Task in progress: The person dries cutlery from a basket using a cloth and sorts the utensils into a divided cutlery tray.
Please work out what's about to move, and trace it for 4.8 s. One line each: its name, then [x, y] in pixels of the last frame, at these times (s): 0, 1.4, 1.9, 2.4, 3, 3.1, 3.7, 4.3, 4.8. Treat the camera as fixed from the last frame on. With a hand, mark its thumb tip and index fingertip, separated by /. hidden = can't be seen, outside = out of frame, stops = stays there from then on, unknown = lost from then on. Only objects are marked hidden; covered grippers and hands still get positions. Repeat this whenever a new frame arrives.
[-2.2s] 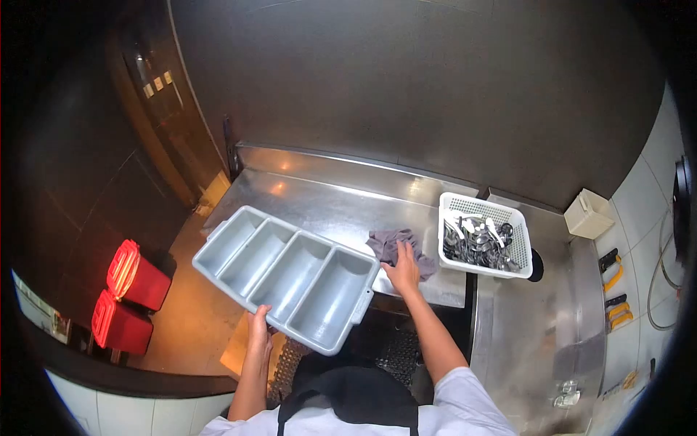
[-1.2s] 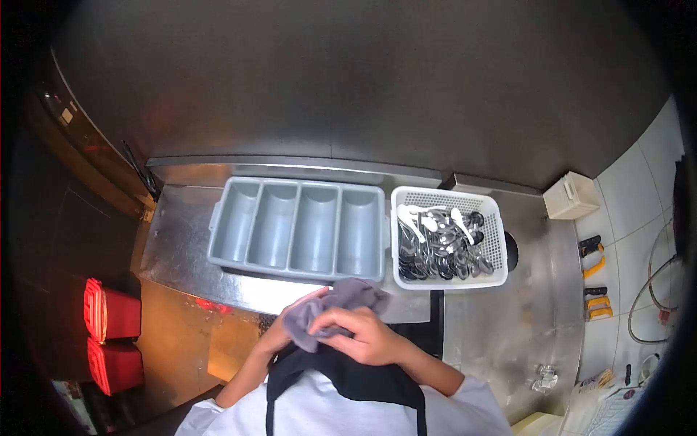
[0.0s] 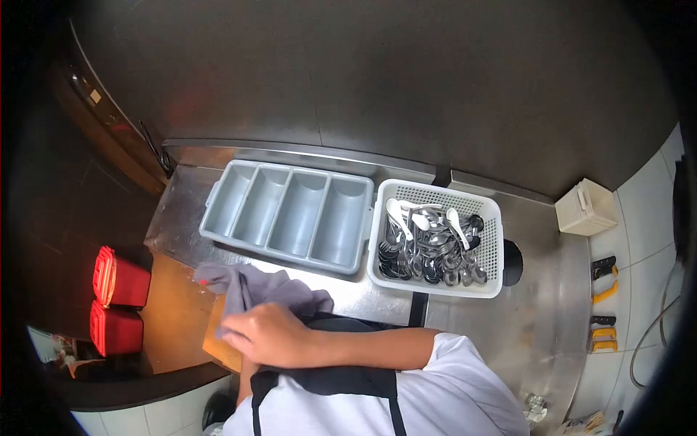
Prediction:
purple-gray cloth: [261, 291] [229, 294] [242, 295] [240, 308] [237, 306] [237, 305] [242, 312] [313, 279] [344, 285]
white perforated cutlery basket: [436, 239] [446, 261] [457, 290] [445, 263] [439, 245] [439, 242] stops
bunch of small steel ladles: hidden hidden hidden hidden hidden hidden hidden [514, 205] [347, 222]
left hand: [245, 300]/[240, 294] [247, 273]/[240, 265] [264, 277]/[260, 266] [265, 286]/[264, 282] [253, 278]/[242, 273] [251, 277]/[240, 271] [264, 289]/[254, 280] [342, 273]/[343, 261] [358, 284]/[360, 264]
right hand: [228, 336]/[233, 330] [444, 310]/[450, 300] [500, 292]/[496, 280] [464, 215]/[460, 210] [382, 305]/[385, 290] [378, 296]/[383, 284] [480, 217]/[480, 216] [535, 204]/[535, 192] [395, 211]/[394, 197]

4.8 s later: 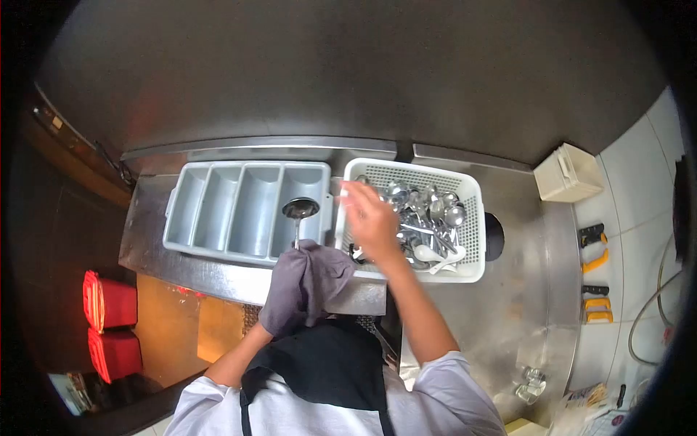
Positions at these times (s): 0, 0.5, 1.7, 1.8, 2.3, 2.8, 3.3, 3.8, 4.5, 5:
purple-gray cloth: [305, 286] [280, 296] [296, 284] [297, 280] [339, 267] [332, 272] [328, 270] [308, 287] [283, 293] [233, 316]
bunch of small steel ladles: [300, 217] [296, 235] [316, 225] [323, 225] [359, 210] [359, 217] [351, 224] [372, 235] [315, 252] [354, 248]
left hand: [319, 283]/[320, 260] [305, 292]/[311, 266] [316, 263]/[314, 240] [315, 256]/[319, 239] [349, 234]/[355, 236] [351, 239]/[352, 234] [345, 258]/[349, 246] [335, 288]/[339, 264] [312, 290]/[310, 268] [261, 299]/[249, 278]
right hand: [346, 200]/[344, 185] [383, 206]/[372, 201] [351, 247]/[356, 246] [359, 238]/[362, 239] [384, 201]/[382, 202] [376, 205]/[379, 212] [349, 217]/[365, 206] [382, 211]/[381, 212] [321, 218]/[330, 216] [364, 198]/[371, 199]

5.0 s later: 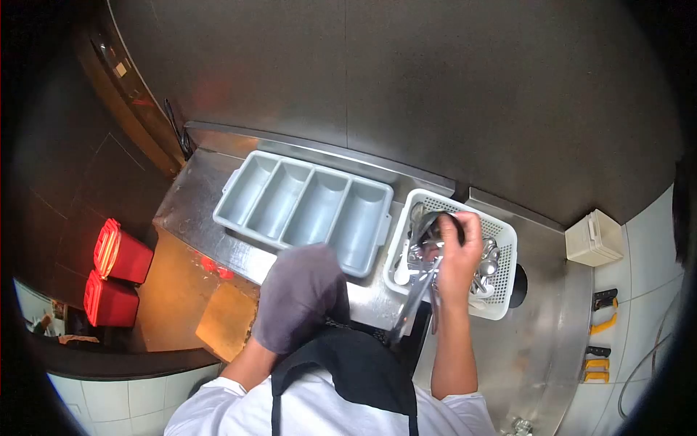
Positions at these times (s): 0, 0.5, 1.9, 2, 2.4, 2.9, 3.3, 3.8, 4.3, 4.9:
purple-gray cloth: [300, 294] [320, 299] [356, 284] [350, 283] [331, 283] [351, 301] [349, 302] [349, 300] [343, 293] [340, 285]
white perforated cutlery basket: [451, 254] [451, 254] [451, 254] [451, 254] [444, 252] [435, 250] stops
bunch of small steel ladles: [427, 256] [325, 254] [369, 251] [360, 243] [334, 247] [353, 263] [354, 265] [353, 262] [348, 258] [349, 253]
left hand: [333, 284]/[326, 263] [334, 282]/[342, 277] [365, 251]/[377, 263] [359, 257]/[365, 266] [339, 258]/[340, 272] [357, 273]/[362, 287] [358, 276]/[361, 296] [353, 272]/[356, 288] [349, 270]/[354, 288] [348, 260]/[351, 286]
right hand: [445, 218]/[449, 219] [335, 236]/[344, 225] [392, 235]/[405, 221] [411, 237]/[424, 229] [376, 250]/[386, 255] [482, 235]/[484, 235] [475, 239]/[475, 238] [487, 230]/[484, 227] [481, 239]/[475, 234] [482, 234]/[483, 232]

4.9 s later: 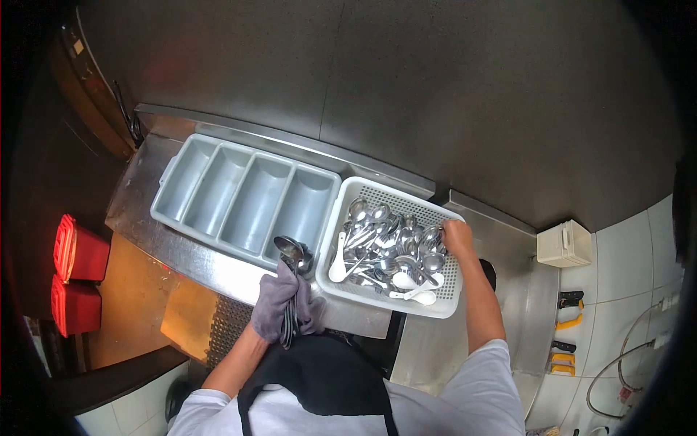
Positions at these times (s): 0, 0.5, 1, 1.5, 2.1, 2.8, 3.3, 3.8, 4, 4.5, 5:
purple-gray cloth: [285, 305] [317, 288] [340, 295] [331, 307] [326, 310] [311, 327] [192, 341] [101, 313] [100, 290] [92, 282] [155, 257]
bunch of small steel ladles: [293, 267] [330, 250] [366, 266] [347, 272] [353, 275] [320, 298] [107, 288] [61, 263] [50, 249] [39, 235] [145, 238]
left hand: [293, 276]/[297, 305] [332, 261]/[337, 273] [359, 269]/[357, 272] [349, 292]/[341, 296] [342, 301]/[343, 298] [323, 319]/[316, 318] [116, 314]/[137, 288] [68, 284]/[65, 272] [56, 267]/[53, 257] [37, 238]/[49, 238] [142, 260]/[140, 255]
right hand: [446, 231]/[446, 229] [496, 227]/[498, 215] [390, 243]/[393, 234] [358, 259]/[360, 244] [364, 258]/[357, 244] [335, 297]/[332, 280] [255, 339]/[250, 337] [152, 353]/[146, 323] [202, 326]/[201, 317] [207, 340]/[201, 332] [142, 242]/[143, 230]

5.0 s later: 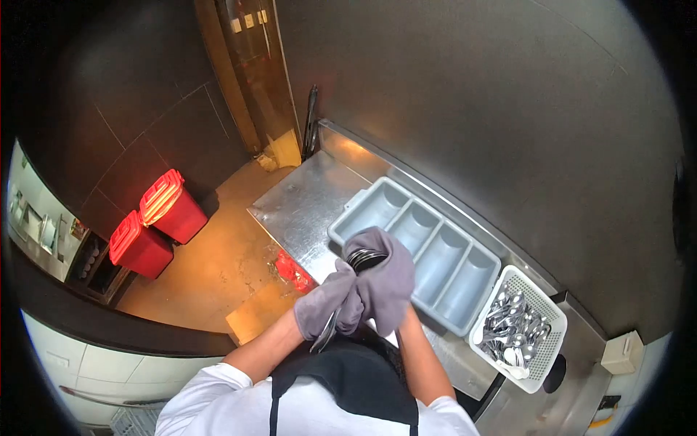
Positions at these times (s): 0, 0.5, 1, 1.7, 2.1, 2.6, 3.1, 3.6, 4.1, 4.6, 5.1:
purple-gray cloth: [365, 286] [340, 260] [346, 235] [312, 245] [324, 254] [308, 246] [311, 252] [324, 246] [317, 246] [317, 255] [325, 251]
bunch of small steel ladles: [359, 265] [339, 241] [338, 233] [321, 218] [297, 287] [316, 229] [326, 232] [325, 229] [291, 278] [326, 233] [329, 235]
small steel ladle: hidden hidden hidden [340, 198] [347, 181] [347, 181] [347, 181] hidden hidden hidden hidden
left hand: [337, 281]/[337, 275] [337, 263]/[336, 261] [326, 250]/[321, 240] [316, 239]/[319, 227] [325, 260]/[326, 256] [303, 251]/[303, 242] [310, 250]/[314, 241] [315, 255]/[311, 257] [316, 254]/[319, 263] [312, 264]/[313, 245] [306, 245]/[311, 239]
right hand: [366, 269]/[363, 257] [349, 234]/[352, 215] [367, 216]/[374, 206] [336, 220]/[328, 221] [322, 228]/[323, 227] [328, 222]/[332, 215] [344, 223]/[344, 222] [321, 222]/[326, 218] [330, 230]/[334, 220] [336, 241]/[339, 232] [356, 219]/[359, 212]

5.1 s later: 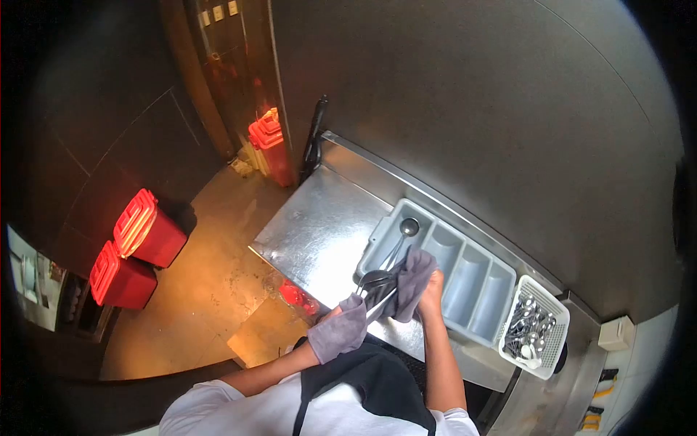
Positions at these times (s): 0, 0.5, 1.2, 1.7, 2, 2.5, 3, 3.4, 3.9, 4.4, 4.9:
purple-gray cloth: [376, 306] [356, 301] [366, 289] [361, 298] [360, 291] [365, 293] [370, 298] [361, 298] [310, 287] [332, 327] [374, 395]
bunch of small steel ladles: [374, 286] [365, 263] [355, 263] [367, 258] [353, 258] [369, 297] [401, 258] [392, 256] [399, 241] stops
left hand: [351, 301]/[356, 295] [359, 301]/[356, 289] [352, 301]/[349, 294] [362, 293]/[358, 286] [349, 292]/[345, 283] [340, 308]/[342, 294] [367, 303]/[372, 289] [366, 296]/[368, 291] [253, 235]/[275, 253] [293, 321]/[316, 314] [377, 365]/[382, 352]
right hand: [406, 268]/[407, 260] [378, 271]/[366, 273] [383, 259]/[384, 254] [361, 278]/[367, 267] [383, 259]/[378, 256] [378, 266]/[379, 257] [388, 267]/[387, 262] [367, 278]/[362, 276] [378, 325]/[378, 317] [529, 305]/[538, 303] [527, 300]/[533, 296]

